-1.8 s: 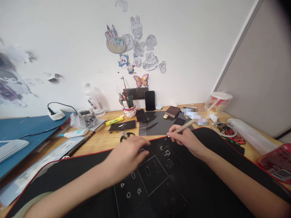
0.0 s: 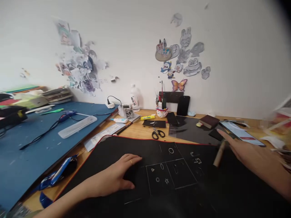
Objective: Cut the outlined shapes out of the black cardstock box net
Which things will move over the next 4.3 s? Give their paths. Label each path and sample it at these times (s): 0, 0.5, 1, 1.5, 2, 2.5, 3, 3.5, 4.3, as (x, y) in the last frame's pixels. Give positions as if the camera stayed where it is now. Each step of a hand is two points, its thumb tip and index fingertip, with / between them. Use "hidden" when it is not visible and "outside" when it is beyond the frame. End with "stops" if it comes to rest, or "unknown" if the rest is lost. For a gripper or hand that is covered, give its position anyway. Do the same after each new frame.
black cardstock box net: (167, 174) (170, 175) (182, 161) (183, 153) (180, 156) (179, 148) (177, 153) (175, 153) (171, 139)
beige pen-style craft knife: (193, 132) (182, 133) (182, 133) (182, 133) (182, 133) (182, 133) (182, 133) (182, 133) hidden
left hand: (133, 182)/(142, 157) (119, 207)/(142, 170) (163, 165)/(163, 163) (178, 139)/(175, 136) (168, 132)/(167, 131) (168, 172)/(166, 131) (176, 177)/(165, 129) (171, 171)/(170, 131) (171, 152)/(155, 121)

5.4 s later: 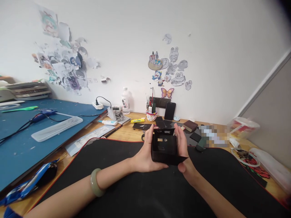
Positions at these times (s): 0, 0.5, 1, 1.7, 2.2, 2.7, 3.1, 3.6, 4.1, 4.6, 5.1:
black cardstock box net: (165, 147) (168, 148) (172, 149) (169, 137) (165, 131) (165, 130) (168, 134) (175, 138) (179, 138) (178, 128) (170, 121)

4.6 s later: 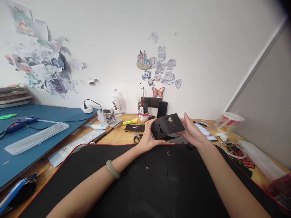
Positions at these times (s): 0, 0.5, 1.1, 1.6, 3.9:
black cardstock box net: (167, 127) (160, 121) (163, 122) (160, 128) (160, 137)
left hand: (166, 142)/(156, 119) (161, 130)/(150, 116) (161, 132)/(155, 119) (162, 143)/(158, 121) (158, 142)/(157, 140)
right hand: (183, 113)/(173, 118) (179, 119)/(171, 115) (165, 126)/(169, 115) (161, 133)/(163, 119) unknown

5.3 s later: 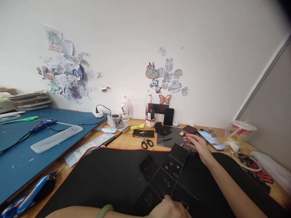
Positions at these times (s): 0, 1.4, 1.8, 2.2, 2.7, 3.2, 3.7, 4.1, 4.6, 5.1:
black cardstock box net: (165, 179) hidden (157, 173) (165, 167) (164, 162) (164, 159) (164, 156) stops
beige pen-style craft knife: (183, 144) (190, 150) (187, 171) (194, 186) (173, 147) (181, 152) (191, 159) (188, 156) (186, 156) (189, 163)
right hand: (188, 136)/(185, 136) (180, 146)/(177, 145) (177, 168)/(176, 167) (186, 176)/(183, 176) (163, 141)/(161, 143) unknown

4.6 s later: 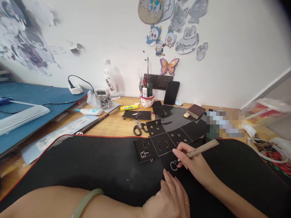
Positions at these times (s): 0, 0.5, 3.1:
beige pen-style craft knife: (197, 151) (202, 162) (202, 147)
left hand: (180, 195)/(180, 179) (185, 199)/(180, 180) (183, 194)/(180, 182)
right hand: (174, 149)/(181, 158) (172, 152)/(175, 156) (179, 144)/(182, 149)

